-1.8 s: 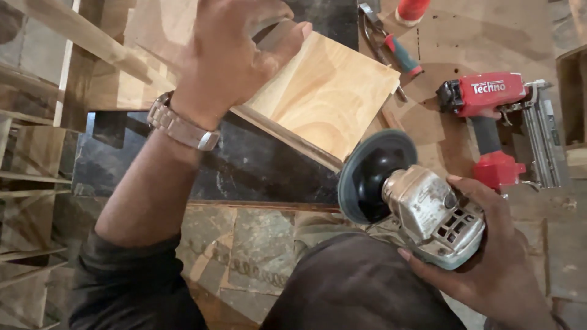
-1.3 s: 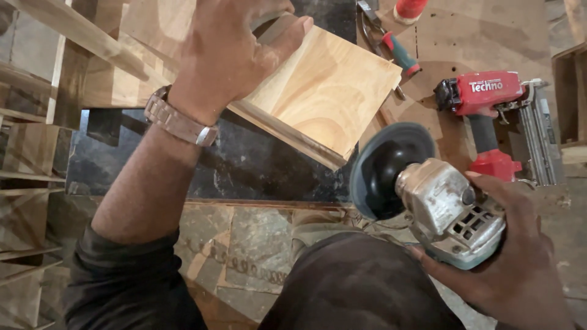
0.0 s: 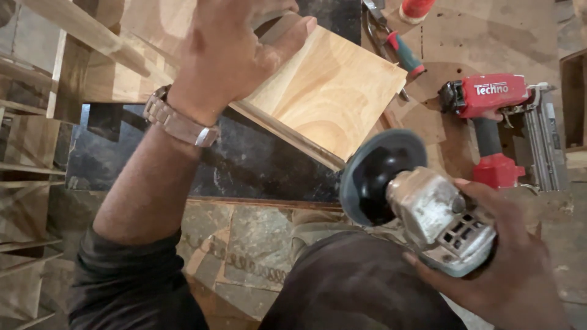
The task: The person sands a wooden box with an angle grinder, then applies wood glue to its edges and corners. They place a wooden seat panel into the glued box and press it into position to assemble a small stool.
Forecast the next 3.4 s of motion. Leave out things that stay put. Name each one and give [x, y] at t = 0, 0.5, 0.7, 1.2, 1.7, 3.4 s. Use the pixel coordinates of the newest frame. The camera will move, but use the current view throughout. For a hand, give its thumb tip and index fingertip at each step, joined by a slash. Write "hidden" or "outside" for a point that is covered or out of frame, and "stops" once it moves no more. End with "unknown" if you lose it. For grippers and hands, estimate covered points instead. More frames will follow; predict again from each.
teal angle grinder with sanding disc: [454, 234] [469, 239] [448, 241] [458, 245] [517, 178] outside
light wooden box: [273, 75] [266, 85] [264, 84] [261, 85] [258, 76] [276, 113]
left hand: [304, 30]/[287, 3] [299, 33]/[286, 19] [296, 31]/[281, 17] [294, 28]/[280, 17] [295, 30]/[279, 16] [266, 55]/[262, 38]
right hand: [418, 261]/[469, 186] [425, 258]/[485, 187] [408, 262]/[455, 190] [414, 266]/[461, 187] [442, 207]/[518, 122] outside

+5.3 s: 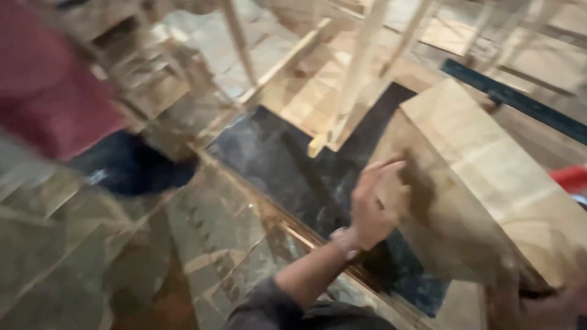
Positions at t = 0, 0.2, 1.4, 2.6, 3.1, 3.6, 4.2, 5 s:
light wooden box: [482, 192] [468, 195] [547, 317] [427, 203] [418, 210] [410, 201] [417, 204] [427, 206]
red glue bottle with white nozzle: [571, 180] [571, 180] [571, 180] [571, 180] [570, 185] outside outside outside
left hand: [408, 189]/[402, 162] [381, 196]/[375, 170] [483, 299]/[584, 236] [458, 195]/[474, 162] [421, 142]/[415, 137] [410, 134]/[406, 129] [429, 150]/[413, 139] [427, 145]/[415, 141]
right hand: [495, 261]/[545, 252] [480, 267]/[530, 259] outside [506, 286]/[509, 281] [566, 174]/outside outside outside outside

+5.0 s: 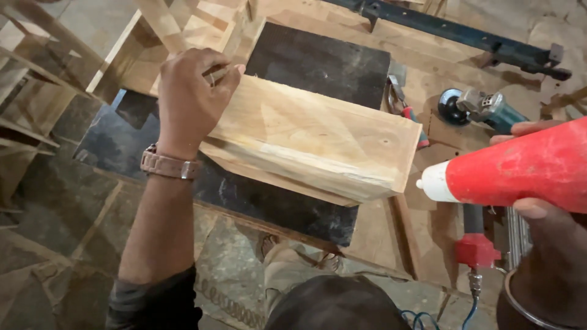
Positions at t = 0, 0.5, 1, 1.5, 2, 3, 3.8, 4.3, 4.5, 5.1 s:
red glue bottle with white nozzle: [518, 168] [499, 170] [499, 171] [506, 162] [541, 190] [430, 270] [428, 284] [421, 266] [419, 249] [417, 238]
left hand: [240, 66]/[227, 65] [239, 67]/[229, 67] [238, 65]/[227, 66] [236, 64]/[225, 65] [380, 208]/[372, 147] [452, 280]/[445, 256] [454, 308]/[430, 272] [443, 279]/[434, 254] [439, 265]/[431, 235] [435, 259]/[433, 220]
right hand: [511, 193]/[531, 142] [502, 193]/[520, 157] [498, 182]/[530, 144] [491, 173]/[541, 127] outside/[555, 165] [428, 289]/[456, 264] [457, 324]/[489, 298] [422, 295]/[446, 260] [433, 264]/[452, 245] [444, 288]/[462, 249]

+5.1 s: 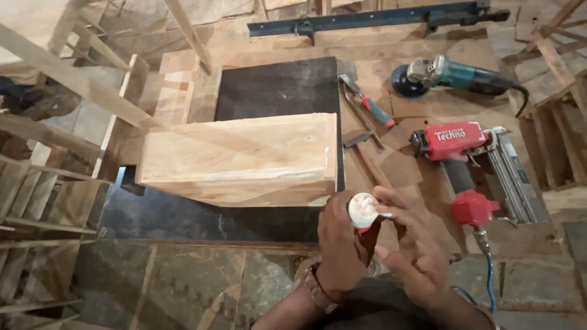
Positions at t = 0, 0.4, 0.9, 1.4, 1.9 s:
red glue bottle with white nozzle: [363, 215] [367, 218] [348, 229] [359, 229] [342, 231]
left hand: [375, 227]/[358, 194] [372, 217]/[363, 200] [379, 226]/[366, 204] [383, 234]/[375, 208] [362, 230]/[342, 212]
right hand: [380, 249]/[379, 210] [370, 224]/[385, 206] [389, 223]/[393, 211] [408, 234]/[411, 228] [558, 252]/[513, 227]

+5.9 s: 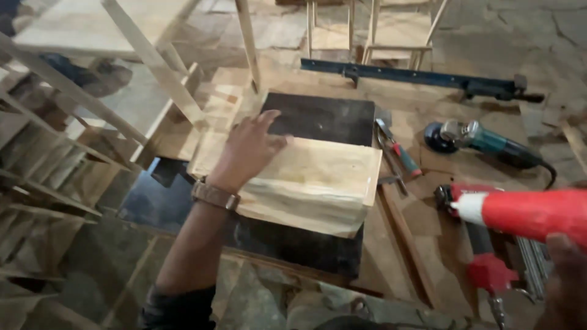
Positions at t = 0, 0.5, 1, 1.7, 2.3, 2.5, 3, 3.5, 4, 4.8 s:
red glue bottle with white nozzle: hidden [449, 169] [435, 167] [431, 164] [425, 140] [425, 132] [421, 119] [354, 108] [322, 139] [404, 99]
left hand: [289, 141]/[282, 109] [280, 133]/[268, 123] [276, 134]/[265, 128] [276, 135]/[265, 130] [276, 137]/[264, 132] [276, 138]/[263, 133] [276, 138]/[263, 133] [276, 137]/[265, 132] [278, 137]/[267, 132] [188, 163]/[165, 131]

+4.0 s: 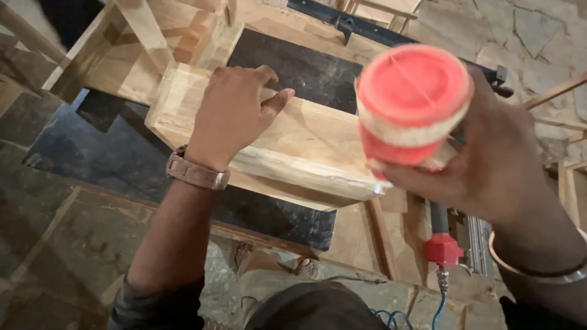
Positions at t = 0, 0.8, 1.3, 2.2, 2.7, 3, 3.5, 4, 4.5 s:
light wooden box: [271, 142] [261, 144] [244, 146] [207, 156] [209, 165] [211, 178] [201, 151] [212, 151] [226, 143]
red glue bottle with white nozzle: [405, 119] [494, 77] [218, 20] [162, 59] [76, 58] outside outside [12, 8] outside
left hand: [291, 95]/[272, 85] [156, 114]/[114, 54] [197, 166]/[162, 87] [197, 173]/[163, 93] [198, 173]/[162, 94] [200, 170]/[168, 97] [192, 171]/[156, 92] [194, 169]/[159, 91] [193, 173]/[163, 92]
right hand: [373, 179]/[409, 75] [471, 106]/[519, 76] [207, 45]/[241, 5] [164, 106]/[164, 15] [90, 116]/[59, 20] outside [2, 86]/outside [30, 74]/outside [106, 28]/outside

